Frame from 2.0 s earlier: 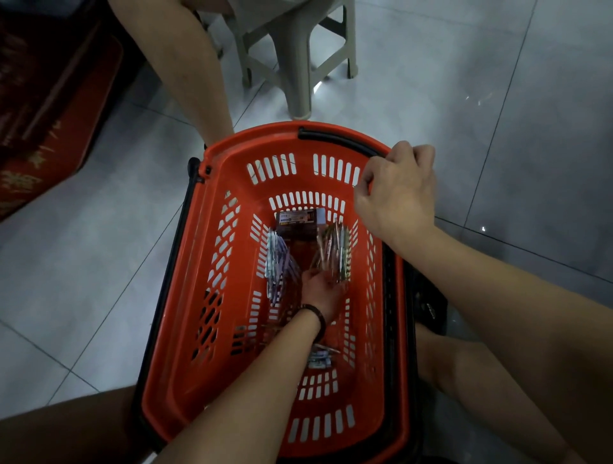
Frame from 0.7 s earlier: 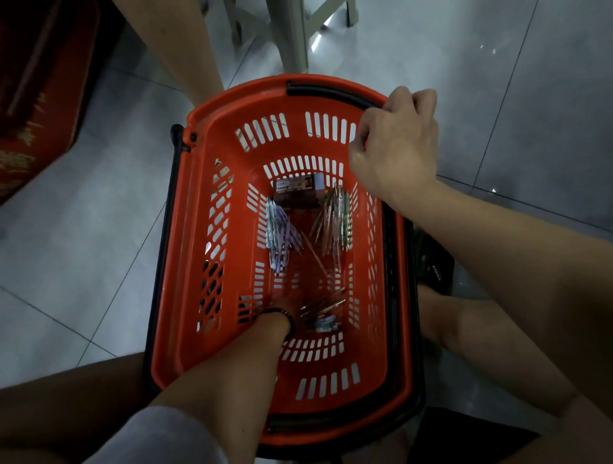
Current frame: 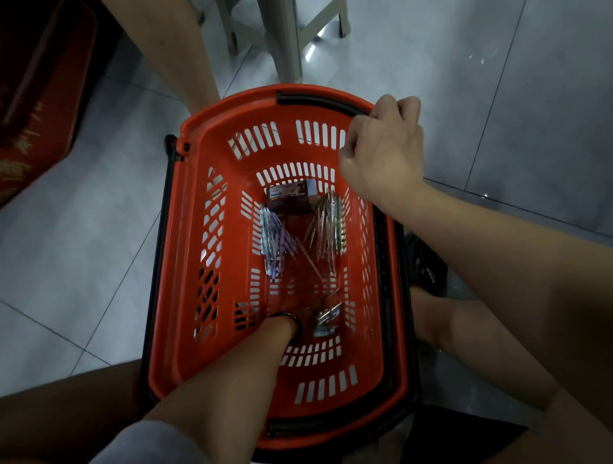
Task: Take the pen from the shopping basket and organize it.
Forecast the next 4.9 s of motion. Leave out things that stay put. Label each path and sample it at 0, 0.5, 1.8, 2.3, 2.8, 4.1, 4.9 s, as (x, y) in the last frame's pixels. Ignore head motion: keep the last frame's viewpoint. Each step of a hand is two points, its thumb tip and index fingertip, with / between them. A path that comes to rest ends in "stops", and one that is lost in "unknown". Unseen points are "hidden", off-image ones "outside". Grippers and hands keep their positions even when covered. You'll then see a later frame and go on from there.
red shopping basket: (283, 271) (285, 268) (296, 262) (296, 262) (296, 262) (279, 256) (281, 261)
light blue pen: hidden hidden (303, 217) (268, 228) hidden hidden hidden
small bunch of greenish pens: (324, 312) (270, 341) (235, 309) (221, 275) (232, 261) (329, 219) (329, 219)
left hand: (322, 320)/(310, 300) (281, 335)/(285, 336) (264, 316)/(273, 302) (251, 299)/(266, 281) (257, 293)/(268, 271) (309, 236)/(304, 233) (304, 267)/(298, 262)
right hand: (346, 137)/(358, 135) (346, 139)/(359, 133) (311, 202)/(306, 216) (269, 221)/(274, 217) (264, 205)/(263, 207) (333, 149)/(339, 135) (332, 144)/(339, 142)

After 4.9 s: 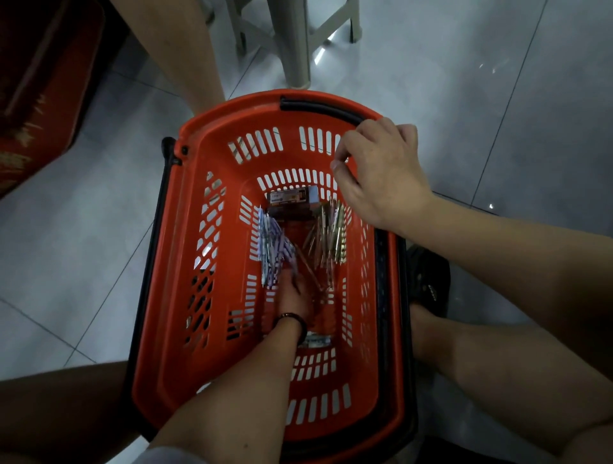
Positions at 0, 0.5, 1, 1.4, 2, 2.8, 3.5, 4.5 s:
left hand: (302, 278)/(296, 272) (332, 286)/(316, 282) (320, 277)/(305, 282) (302, 256)/(295, 252) (329, 235)/(323, 220) (336, 242)/(304, 239) (324, 249)/(314, 253) (326, 253)/(303, 255)
right hand: (335, 156)/(342, 154) (333, 154)/(340, 154) (331, 153)/(341, 160) (332, 148)/(342, 160) (330, 150)/(340, 159) (328, 152)/(339, 163) (328, 154)/(341, 165) (330, 154)/(344, 171)

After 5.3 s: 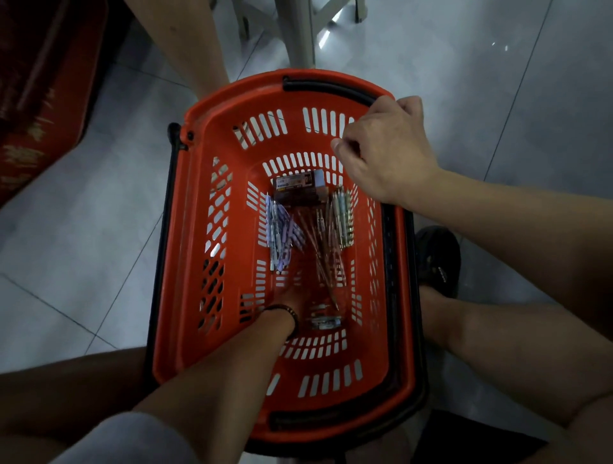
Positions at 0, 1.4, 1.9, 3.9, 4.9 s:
red shopping basket: (289, 258) (286, 285) (281, 284) (320, 252) (280, 244)
bunch of light blue pens: (325, 322) (275, 261) (268, 259) (269, 252) (277, 216)
left hand: (321, 305)/(313, 299) (282, 272)/(291, 254) (271, 274)/(276, 262) (303, 284)/(291, 268) unknown
right hand: (337, 133)/(350, 149) (261, 215)/(271, 221) (306, 160)/(311, 155) (271, 224)/(274, 224) (335, 159)/(349, 163)

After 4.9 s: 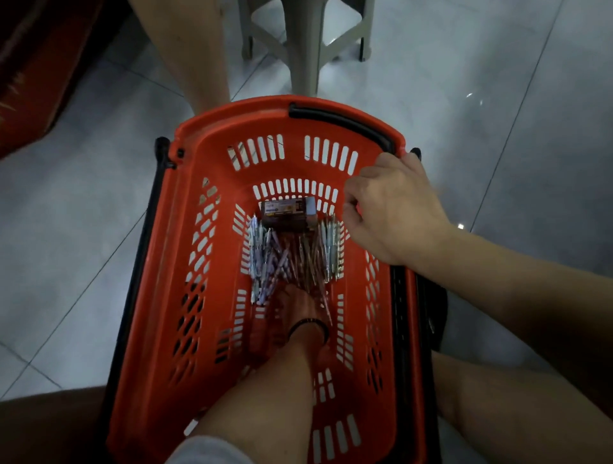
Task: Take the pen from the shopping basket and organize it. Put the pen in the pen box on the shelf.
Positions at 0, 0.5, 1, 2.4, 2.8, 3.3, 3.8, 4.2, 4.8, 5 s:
red shopping basket: (278, 287) (303, 259) (284, 277) hidden hidden hidden hidden hidden hidden hidden
right hand: (346, 200)/(359, 206) (368, 170)/(379, 175) (350, 147)/(356, 160) unknown

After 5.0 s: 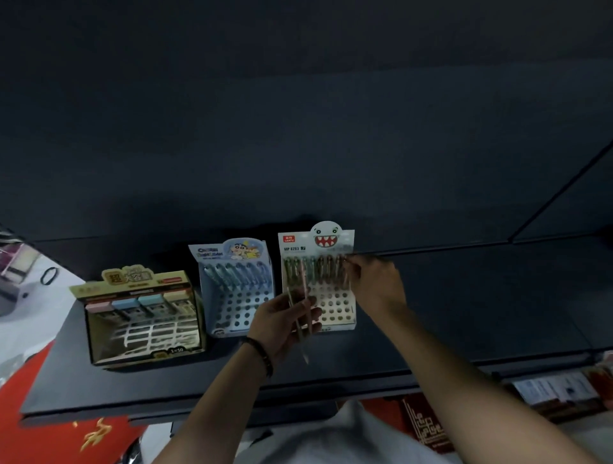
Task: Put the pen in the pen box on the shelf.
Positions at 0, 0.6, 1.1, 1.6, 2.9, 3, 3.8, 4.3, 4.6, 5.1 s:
pink pen: (343, 271) (337, 268) (330, 266) (330, 266) (330, 266) (330, 266) (330, 266) (330, 266) (330, 266) hidden
pink pen: (306, 295) (332, 278) (341, 268) (336, 271) hidden hidden (320, 264) (320, 264) (320, 264) hidden
green pen: (298, 330) (309, 310) (280, 296) (279, 296) (296, 257) (293, 254) (278, 272) (273, 265) (273, 265) hidden
left hand: (308, 306)/(310, 298) (330, 292)/(333, 286) (286, 293)/(288, 296) (289, 292)/(292, 283) (282, 301)/(284, 293) (287, 315)/(291, 305) (291, 327)/(292, 320) (300, 316)/(304, 321) (356, 389)/(349, 390) outside
right hand: (348, 261)/(348, 265) (333, 258)/(338, 247) (354, 257)/(355, 257) (343, 261)/(348, 257) (309, 251)/(312, 235) (305, 250)/(305, 241) (288, 266)/(290, 275) (329, 303)/(325, 304) (387, 442)/(392, 444) outside

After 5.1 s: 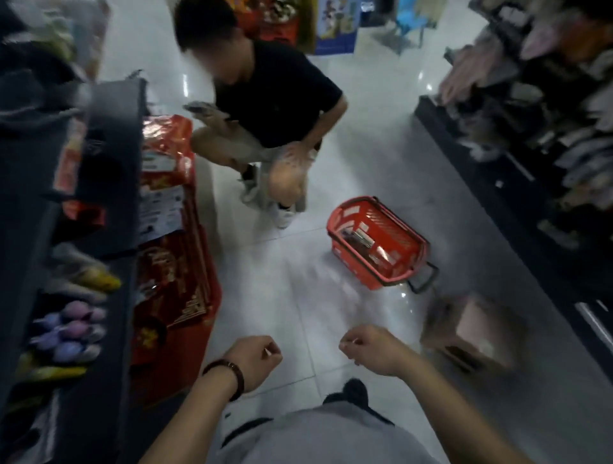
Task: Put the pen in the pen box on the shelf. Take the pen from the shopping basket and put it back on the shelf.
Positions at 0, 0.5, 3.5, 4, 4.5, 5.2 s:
bunch of pink and green pens: hidden hidden (380, 251) (395, 188) (383, 135) (323, 233)
pink pen with silver tip: hidden hidden (382, 256) (392, 207) (411, 113) (336, 188)
left hand: (280, 357)/(279, 362) (415, 254)/(415, 255) (385, 251)/(387, 251) (403, 191)/(400, 185) (392, 134)/(390, 133) (333, 226)/(332, 228)
right hand: (340, 346)/(345, 352) (453, 262)/(451, 268) (393, 263)/(393, 266) unknown

